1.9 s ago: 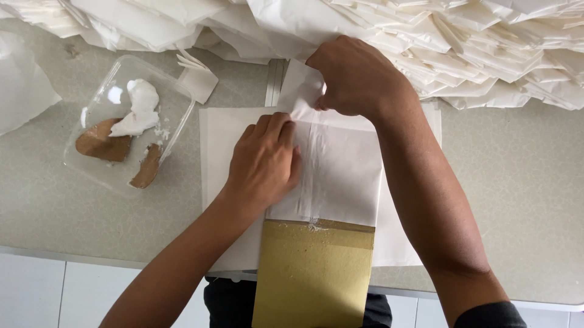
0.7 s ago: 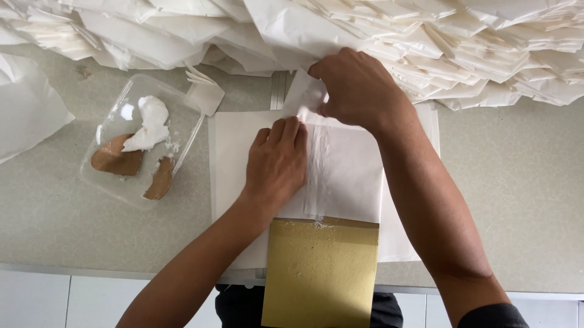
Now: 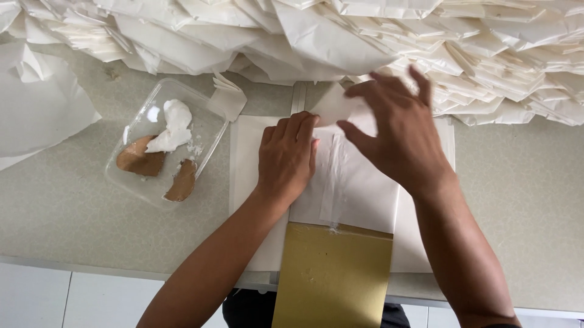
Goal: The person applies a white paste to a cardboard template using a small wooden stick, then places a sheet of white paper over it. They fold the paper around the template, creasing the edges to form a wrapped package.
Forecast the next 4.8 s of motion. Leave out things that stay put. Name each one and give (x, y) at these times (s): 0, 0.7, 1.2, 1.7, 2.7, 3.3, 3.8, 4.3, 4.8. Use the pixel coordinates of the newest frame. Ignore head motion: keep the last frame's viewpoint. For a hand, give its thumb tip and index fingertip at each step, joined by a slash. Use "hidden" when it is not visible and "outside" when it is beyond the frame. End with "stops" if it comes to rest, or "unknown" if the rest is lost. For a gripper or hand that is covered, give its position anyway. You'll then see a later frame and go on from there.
left hand: (313, 137)/(316, 119) (321, 130)/(317, 106) (318, 139)/(320, 115) (316, 132)/(321, 120) (322, 130)/(326, 114) (321, 130)/(326, 114) (322, 131)/(325, 116) (317, 131)/(318, 114) (324, 136)/(321, 115)
right hand: (345, 126)/(355, 98) (379, 132)/(398, 127) (385, 138)/(387, 136) (387, 134)/(394, 127) (381, 136)/(395, 123) (381, 136)/(392, 119) (381, 139)/(396, 122) (383, 134)/(394, 121) (380, 136)/(390, 120)

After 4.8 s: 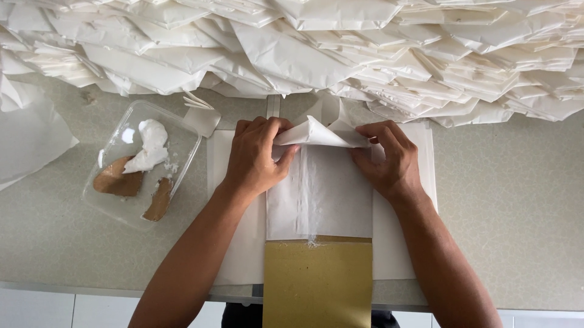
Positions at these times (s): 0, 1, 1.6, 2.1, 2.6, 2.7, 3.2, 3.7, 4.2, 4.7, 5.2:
left hand: (295, 148)/(289, 129) (320, 131)/(334, 136) (344, 135)/(344, 147) (331, 122)/(330, 136) (296, 153)/(291, 155) (301, 160)/(293, 161) (300, 177)/(293, 175) (301, 166)/(288, 172) (308, 191)/(299, 181) (302, 166)/(309, 166) (306, 160)/(317, 118)
right hand: (352, 146)/(358, 130) (359, 146)/(362, 147) (354, 156)/(358, 146) (348, 161)/(355, 160) (346, 160)/(356, 169) (346, 158)/(358, 168) (353, 169)/(364, 155) (355, 161)/(360, 160) (354, 161)/(359, 159) (355, 153)/(358, 145) (352, 153)/(357, 145)

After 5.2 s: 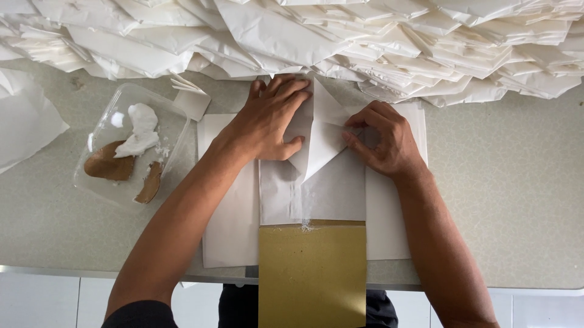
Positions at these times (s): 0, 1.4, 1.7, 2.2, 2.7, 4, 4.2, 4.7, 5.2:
left hand: (298, 142)/(307, 100) (276, 138)/(275, 116) (275, 138)/(272, 121) (301, 166)/(289, 122) (284, 138)/(278, 132) (300, 129)/(309, 100) (302, 168)/(309, 116) (299, 178)/(322, 131) (300, 176)/(322, 129)
right hand: (342, 134)/(348, 126) (341, 134)/(347, 126) (339, 136)/(346, 126) (339, 136)/(345, 127) (339, 136)/(347, 126) (337, 136)/(347, 126) (339, 137)/(346, 126) (357, 128)/(356, 122) (328, 158)/(337, 142)

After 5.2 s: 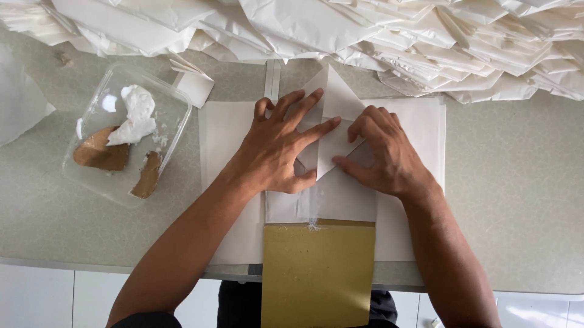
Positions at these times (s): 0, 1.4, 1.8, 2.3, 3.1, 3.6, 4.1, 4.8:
left hand: (310, 175)/(337, 124) (305, 167)/(329, 124) (303, 168)/(329, 125) (302, 169)/(329, 124) (316, 161)/(329, 124) (318, 161)/(329, 124) (309, 145)/(328, 123) (309, 147)/(328, 124)
right hand: (340, 156)/(352, 139) (355, 136)/(366, 123) (356, 115)/(350, 104) (334, 88)/(328, 72) (363, 128)/(357, 102) (350, 154)/(354, 123) (327, 170)/(327, 148) (321, 180)/(321, 147)

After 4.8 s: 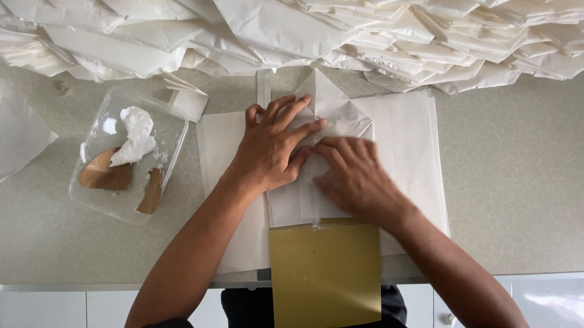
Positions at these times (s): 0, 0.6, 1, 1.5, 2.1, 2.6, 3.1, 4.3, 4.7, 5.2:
left hand: (307, 149)/(323, 126) (306, 149)/(323, 125) (306, 148)/(324, 125) (305, 150)/(324, 124) (304, 149)/(323, 124) (289, 131)/(291, 103) (284, 126)/(280, 114) (266, 135)/(251, 140) (260, 131)/(253, 126) (273, 134)/(267, 121)
right hand: (321, 180)/(318, 149) (367, 128)/(360, 113) (351, 106)/(338, 91) (341, 93)/(331, 74) (329, 96)/(318, 78) (311, 109)/(298, 95) (312, 98)/(309, 78) (312, 96)/(304, 83) (313, 94)/(310, 80) (311, 95)/(311, 81)

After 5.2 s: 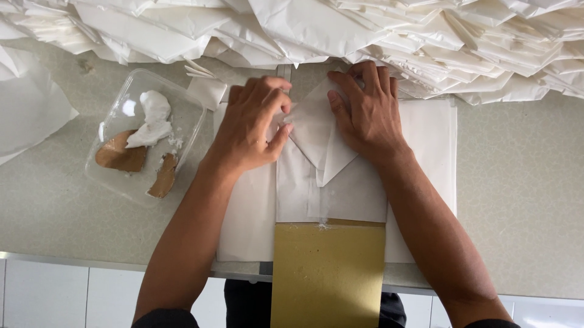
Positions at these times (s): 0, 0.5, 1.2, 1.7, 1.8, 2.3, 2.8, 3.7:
left hand: (288, 129)/(284, 115) (308, 152)/(304, 125) (322, 155)/(318, 151) (324, 161)/(335, 136) (323, 163)/(333, 138) (327, 171)/(335, 145) (328, 166)/(329, 137) (315, 140)/(327, 114)
right hand: (332, 93)/(332, 79) (331, 94)/(332, 75) (355, 78)/(343, 75) (352, 78)/(343, 65) (350, 80)/(342, 64) (348, 80)/(343, 68) (344, 83)/(351, 81) (338, 122)/(339, 118)

